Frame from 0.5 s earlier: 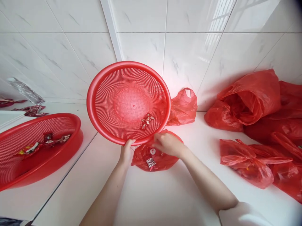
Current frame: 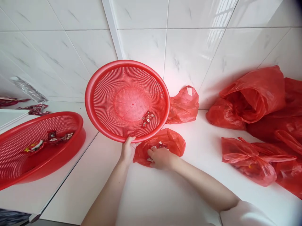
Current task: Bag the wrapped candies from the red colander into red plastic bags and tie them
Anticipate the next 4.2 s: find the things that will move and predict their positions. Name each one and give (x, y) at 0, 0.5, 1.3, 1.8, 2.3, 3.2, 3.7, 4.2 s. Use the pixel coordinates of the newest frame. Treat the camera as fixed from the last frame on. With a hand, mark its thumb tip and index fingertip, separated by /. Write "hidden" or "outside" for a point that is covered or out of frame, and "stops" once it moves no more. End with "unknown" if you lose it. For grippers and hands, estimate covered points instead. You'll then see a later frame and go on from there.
red plastic colander: (127, 102) (139, 100) (152, 105) (124, 100) (130, 99) (156, 77) hidden outside
red plastic colander: (38, 148) (38, 148) (38, 148) (38, 148) (38, 148) (57, 130) hidden hidden
small red wrapped candies: (148, 119) (148, 119) (162, 135) (156, 140) (155, 144) stops
red and yellow candy packet: (33, 147) (33, 147) (33, 147) (33, 147) (33, 147) (73, 123) hidden hidden
left hand: (136, 136)/(135, 138) (141, 139)/(141, 134) (145, 141)/(146, 137) (132, 136)/(131, 135) (132, 135)/(135, 133) (84, 138)/(69, 144) unknown
right hand: (151, 165)/(151, 158) (162, 132)/(162, 129) (160, 138)/(159, 138) (158, 141)/(153, 139) (169, 127)/(164, 117) (184, 116)/(191, 109) (104, 182)/(100, 167) (52, 185)/(59, 167)

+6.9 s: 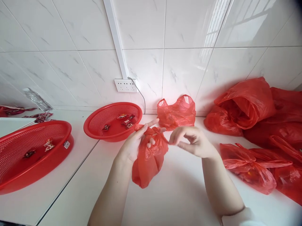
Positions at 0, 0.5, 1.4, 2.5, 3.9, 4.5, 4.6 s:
red plastic bag: (150, 155) (153, 153) (158, 133) (227, 148) hidden hidden hidden
red plastic bag holding spare bags: (176, 114) (176, 114) (176, 114) (176, 114) (180, 128) (176, 142) (177, 141)
left hand: (149, 123)/(158, 124) (152, 134)/(160, 136) (132, 122)/(139, 121) (155, 134)/(153, 131) (160, 146)/(165, 141) (158, 140)/(158, 124) (155, 139)/(157, 127)
right hand: (175, 142)/(174, 143) (162, 131)/(156, 122) (200, 112)/(189, 107) (230, 142)/(217, 134) (172, 123)/(172, 126) (174, 135)/(178, 134) (178, 130)/(181, 133)

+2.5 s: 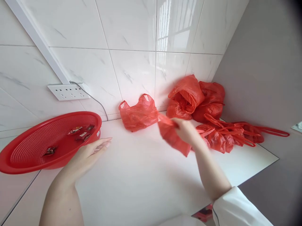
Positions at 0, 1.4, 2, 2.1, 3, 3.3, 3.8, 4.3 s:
red plastic bag holding spare bags: (139, 114) (142, 129) (132, 144) (133, 142) (124, 154) (142, 146) (142, 115) (142, 115)
red plastic bag: hidden hidden hidden hidden (103, 137) (83, 140) (100, 133) (120, 136)
left hand: (111, 143)/(112, 140) (118, 153)/(125, 146) (120, 148)/(118, 131) (117, 148)/(117, 134) (114, 137)/(113, 134) (95, 134)/(98, 132) (103, 133)/(101, 129) (112, 133)/(114, 132)
right hand: (178, 129)/(169, 125) (135, 125)/(136, 128) (135, 137)/(139, 135) (138, 131)/(141, 133) (123, 143)/(126, 146) (136, 160)/(127, 152) (120, 141)/(119, 133) (123, 132)/(126, 135)

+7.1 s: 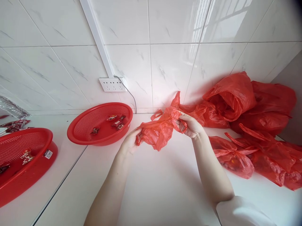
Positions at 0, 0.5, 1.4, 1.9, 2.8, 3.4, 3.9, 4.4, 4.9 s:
red plastic colander: (100, 124) (100, 124) (100, 124) (100, 124) (100, 124) (100, 124) (97, 125) (126, 103) (157, 109)
red plastic bag: (159, 131) (152, 131) (159, 141) (149, 144) (151, 149) (149, 147) (148, 147) (149, 157) (149, 157)
red and yellow candy packet: (112, 117) (112, 117) (112, 117) (112, 117) (112, 117) (112, 117) (112, 117) (112, 117) (159, 127)
left hand: (143, 128)/(144, 125) (120, 123)/(121, 123) (145, 151)/(141, 151) unknown
right hand: (177, 116)/(176, 114) (178, 119)/(175, 116) (178, 119)/(175, 118) (166, 138)/(164, 136) (161, 153)/(155, 148) (161, 148)/(160, 147) (165, 146)/(163, 144) (163, 135)/(163, 139) (166, 135)/(161, 126)

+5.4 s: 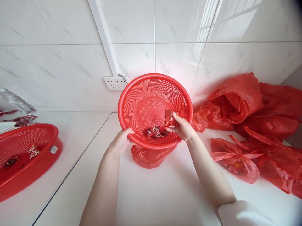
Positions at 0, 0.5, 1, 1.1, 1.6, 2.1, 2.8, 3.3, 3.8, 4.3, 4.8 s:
red plastic colander: (155, 111) (136, 99) (125, 95) (129, 96) (163, 110) (137, 99) (161, 106) (135, 94) (148, 100) (156, 106) (137, 98)
red and yellow candy packet: (170, 119) (166, 126) (154, 141) (154, 141) hidden hidden hidden hidden hidden hidden hidden
dark red wrapped candy: hidden hidden hidden hidden hidden hidden (155, 133) (157, 140) hidden hidden hidden
dark red wrapped candy: hidden hidden hidden hidden hidden hidden hidden (142, 120) (142, 120) (153, 137) (158, 131)
left hand: (136, 132)/(137, 131) (127, 127)/(126, 126) (120, 127)/(119, 123) (123, 127)/(122, 123) (140, 133)/(140, 133) (126, 128)/(126, 125) (138, 133)/(136, 134) (125, 127)/(124, 124) (130, 130)/(130, 128) (138, 131)/(139, 130) (123, 129)/(120, 126)
right hand: (171, 114)/(166, 118) (165, 123)/(163, 127) (163, 129)/(164, 127) (166, 123)/(165, 124) (160, 138)/(155, 131) (159, 139)/(159, 141) (156, 139)/(148, 130) (157, 144)/(152, 143) (157, 131)/(156, 123) (153, 140)/(147, 138) (155, 136)/(159, 138)

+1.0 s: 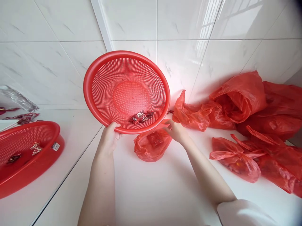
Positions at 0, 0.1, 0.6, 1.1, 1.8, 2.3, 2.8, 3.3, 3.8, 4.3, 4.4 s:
red plastic colander: (126, 92) (131, 94) (164, 109) (138, 96) (162, 104) (136, 92) (149, 98) (158, 104) (139, 96) (123, 93) (124, 93)
dark red wrapped candy: hidden hidden hidden hidden (156, 131) (158, 138) hidden hidden hidden hidden hidden
dark red wrapped candy: hidden hidden hidden hidden hidden (143, 118) (143, 118) (154, 135) (160, 129) (153, 147) (153, 147)
left hand: (122, 125)/(120, 121) (124, 125)/(123, 121) (141, 131)/(141, 132) (128, 125)/(127, 123) (139, 131)/(137, 132) (126, 125)/(125, 122) (131, 128)/(131, 126) (139, 129)/(140, 128) (124, 127)/(121, 124) (114, 125)/(111, 120) (115, 125)/(112, 120)
right hand: (164, 128)/(165, 125) (167, 121)/(167, 122) (161, 136)/(156, 130) (161, 137)/(160, 139) (157, 137)/(149, 128) (158, 143)/(153, 141) (158, 129)/(157, 121) (155, 139)/(148, 136) (156, 134)/(160, 137) (158, 130)/(158, 127) (160, 126)/(160, 124)

